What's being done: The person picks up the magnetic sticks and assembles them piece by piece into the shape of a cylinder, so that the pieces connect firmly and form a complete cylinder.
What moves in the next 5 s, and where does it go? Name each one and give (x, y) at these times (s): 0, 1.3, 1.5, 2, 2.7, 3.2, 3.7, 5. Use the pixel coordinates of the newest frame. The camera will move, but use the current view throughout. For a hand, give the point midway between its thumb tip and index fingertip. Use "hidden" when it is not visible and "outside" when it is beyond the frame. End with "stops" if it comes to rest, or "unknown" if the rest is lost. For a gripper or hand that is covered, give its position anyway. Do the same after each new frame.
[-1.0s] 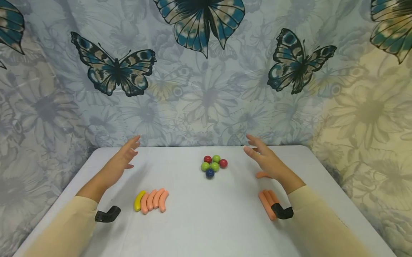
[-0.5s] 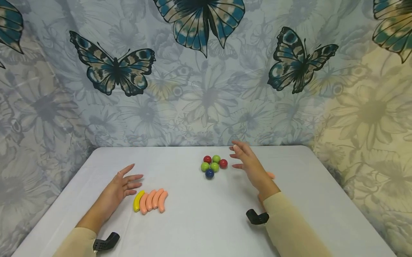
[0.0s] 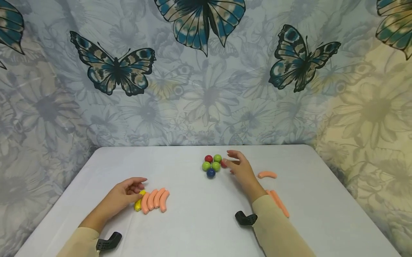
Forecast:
yellow curved magnetic stick: (138, 201) (138, 181) (148, 177) (180, 185) (203, 197) (205, 197) (205, 198) (224, 196)
red magnetic ball: (225, 163) (229, 169) (229, 172) (228, 182) (225, 192) (219, 195) (218, 198) (233, 209)
left hand: (150, 188) (149, 180) (156, 177) (189, 187) (210, 200) (211, 200) (212, 200) (204, 177)
right hand: (231, 155) (233, 168) (233, 173) (232, 182) (228, 193) (223, 197) (221, 199) (232, 197)

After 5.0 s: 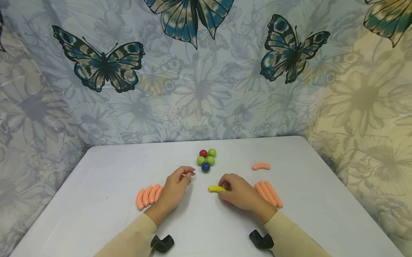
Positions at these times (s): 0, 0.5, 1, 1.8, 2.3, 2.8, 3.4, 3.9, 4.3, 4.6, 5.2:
blue magnetic ball: (205, 167) (206, 168) (201, 176) (200, 189) (202, 191) (204, 188) (207, 185) stops
left hand: (198, 172) (210, 167) (211, 177) (208, 191) (209, 191) (208, 186) (189, 163) (159, 154) (142, 163) (144, 169) (148, 187)

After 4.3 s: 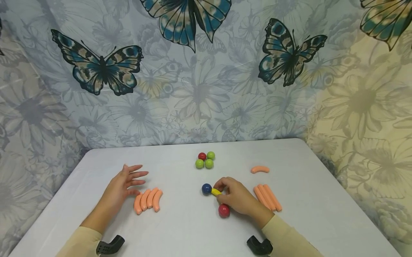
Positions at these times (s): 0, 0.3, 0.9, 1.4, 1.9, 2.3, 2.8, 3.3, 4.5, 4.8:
yellow curved magnetic stick: (218, 193) (218, 193) (219, 193) (219, 193) (219, 193) (219, 192) (219, 192) (218, 192) (223, 209) (224, 209)
red magnetic ball: (224, 211) (224, 211) (224, 211) (225, 211) (224, 211) (224, 210) (224, 210) (224, 210) (220, 223) (219, 222)
blue magnetic ball: (207, 189) (206, 189) (206, 189) (207, 189) (207, 189) (207, 188) (207, 188) (207, 188) (211, 194) (215, 193)
pink curved magnetic stick: (137, 203) (137, 203) (134, 202) (128, 194) (138, 180) (161, 180) (184, 187) (195, 192) (199, 193) (202, 191)
left hand: (140, 166) (142, 172) (146, 190) (138, 186) (149, 179) (172, 180) (193, 188) (203, 194) (207, 193) (205, 183)

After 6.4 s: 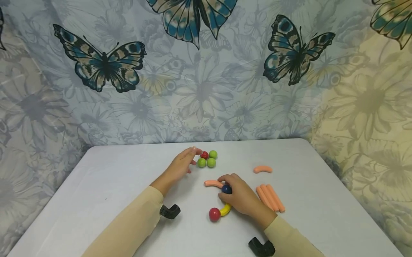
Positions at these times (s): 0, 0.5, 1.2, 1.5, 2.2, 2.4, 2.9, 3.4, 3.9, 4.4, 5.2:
green magnetic ball: (202, 163) (201, 167) (196, 185) (199, 185) stops
pink curved magnetic stick: (147, 197) (147, 197) (147, 197) (147, 197) (147, 197) (147, 197) (147, 197) (147, 197) (142, 197) (146, 183) (185, 194)
left hand: (205, 150) (207, 166) (204, 186) (206, 187) (207, 183) (203, 175) (181, 159) (158, 168) (156, 192) (155, 179) (193, 191)
right hand: (223, 189) (224, 189) (224, 188) (223, 189) (222, 189) (222, 189) (223, 188) (223, 188) (223, 187) (225, 199) (223, 201)

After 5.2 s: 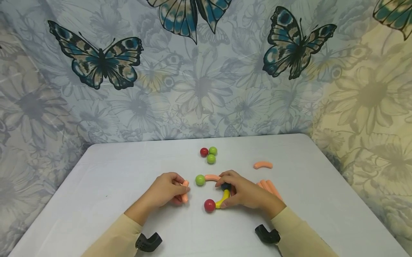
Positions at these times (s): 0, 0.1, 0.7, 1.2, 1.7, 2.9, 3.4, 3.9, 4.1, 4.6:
yellow curved magnetic stick: (224, 199) (223, 199) (221, 200) (220, 200) (210, 205) (204, 208) stops
red magnetic ball: (210, 206) (209, 206) (206, 205) (204, 205) (196, 201) (190, 197) stops
blue magnetic ball: (226, 186) (226, 186) (224, 187) (223, 188) (222, 192) (217, 200) stops
pink curved magnetic stick: (213, 177) (213, 177) (212, 178) (212, 178) (213, 180) (216, 185) stops
pink curved magnetic stick: (184, 191) (187, 193) (196, 196) (195, 196) (192, 188) (193, 183) stops
pink straight magnetic stick: (274, 190) (274, 190) (274, 190) (274, 190) (274, 190) (274, 190) (276, 192) (280, 182) (271, 170) (237, 173)
left hand: (193, 188) (196, 190) (201, 194) (199, 192) (201, 185) (197, 198) stops
right hand: (223, 197) (223, 197) (221, 197) (220, 198) (222, 196) (278, 170) (276, 180) (281, 175) (277, 165) (244, 170)

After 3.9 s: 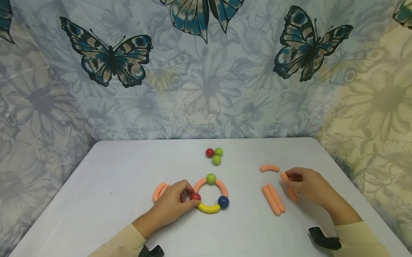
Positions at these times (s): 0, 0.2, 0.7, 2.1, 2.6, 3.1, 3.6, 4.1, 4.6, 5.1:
pink straight magnetic stick: (290, 187) (282, 175) (246, 176) (211, 165) stops
pink straight magnetic stick: (277, 198) (277, 198) (277, 198) (277, 198) (277, 198) (277, 198) (277, 198) (276, 201) (282, 197) (275, 187)
right hand: (289, 179) (286, 169) (251, 173) (216, 165) (219, 160) (251, 156) (281, 168) (279, 183) (280, 188) (280, 179)

